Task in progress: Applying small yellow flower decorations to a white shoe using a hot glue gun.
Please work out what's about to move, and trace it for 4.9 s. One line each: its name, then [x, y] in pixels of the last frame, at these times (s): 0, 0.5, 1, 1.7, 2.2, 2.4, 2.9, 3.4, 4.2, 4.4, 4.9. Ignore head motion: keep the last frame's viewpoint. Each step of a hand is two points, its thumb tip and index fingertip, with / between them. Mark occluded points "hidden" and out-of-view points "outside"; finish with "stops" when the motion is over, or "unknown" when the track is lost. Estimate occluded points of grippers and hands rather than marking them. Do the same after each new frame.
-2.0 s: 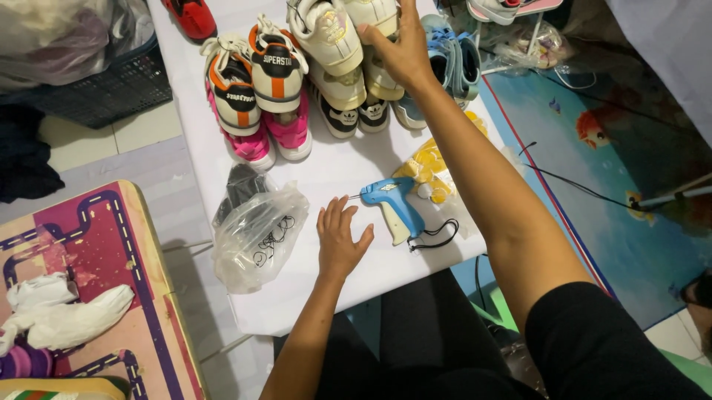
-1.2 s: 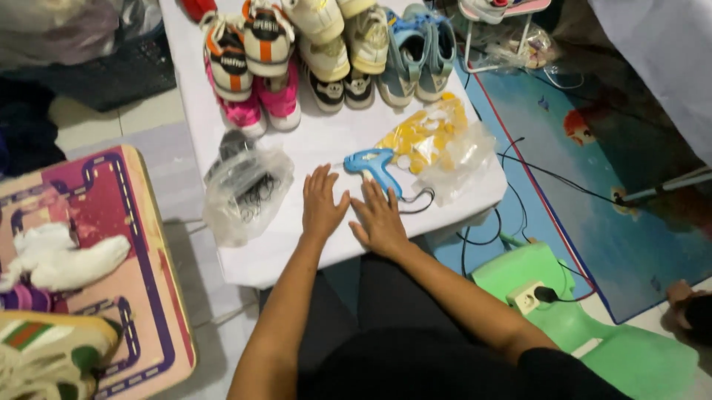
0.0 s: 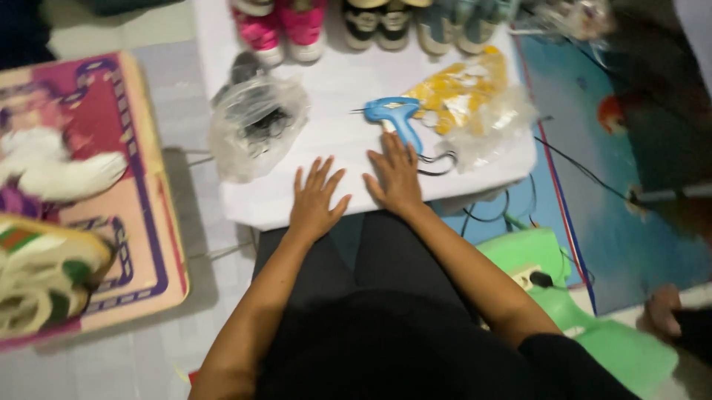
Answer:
cream sneaker with green and red stripes: [28, 306] [28, 306] [28, 306] [11, 327] outside outside [295, 251] [375, 198] [366, 193] stops
cream sneaker with green and red stripes: [39, 253] [39, 253] [39, 253] [39, 253] [33, 269] [8, 280] outside stops
left hand: [349, 197]/[344, 172] [355, 197]/[352, 177] [328, 207]/[328, 207] [113, 314]/[53, 317] [37, 338]/outside outside [295, 326]/[295, 294] [385, 267]/[393, 252] [359, 211]/[354, 186] [356, 213]/[367, 190] [354, 213]/[368, 189]
right hand: [364, 175]/[368, 153] [370, 182]/[373, 162] [374, 189]/[376, 168] [339, 246]/[329, 226] [345, 240]/[340, 226] [348, 237]/[340, 226] [370, 223]/[367, 214] [380, 227]/[389, 193] [366, 216]/[372, 175] [375, 213]/[373, 178] [386, 213]/[376, 183]

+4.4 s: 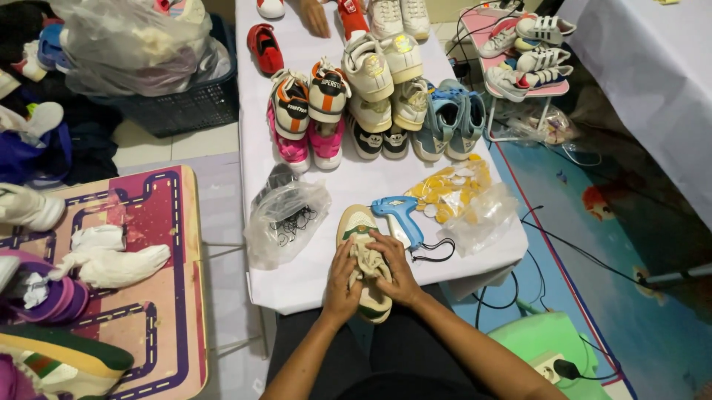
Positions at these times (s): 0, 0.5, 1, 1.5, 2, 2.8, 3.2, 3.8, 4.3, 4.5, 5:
cream sneaker with green and red stripes: [364, 262] [367, 261] [363, 257] [362, 260] [362, 260] [360, 257] [360, 257] [344, 256] [339, 256] stops
left hand: [356, 279]/[362, 257] [355, 280]/[364, 257] [353, 281]/[346, 247] [353, 280]/[364, 250] [354, 282]/[366, 257] [351, 277]/[354, 242] [352, 278]/[357, 243] [351, 275]/[363, 253] [354, 273]/[361, 250] stops
right hand: [370, 275]/[363, 244] [378, 273]/[366, 247] [361, 278]/[359, 255] [380, 240]/[371, 243] [373, 260]/[369, 250] [367, 275]/[363, 265] [371, 275]/[367, 263] [365, 278]/[359, 274] [367, 271]/[363, 275] stops

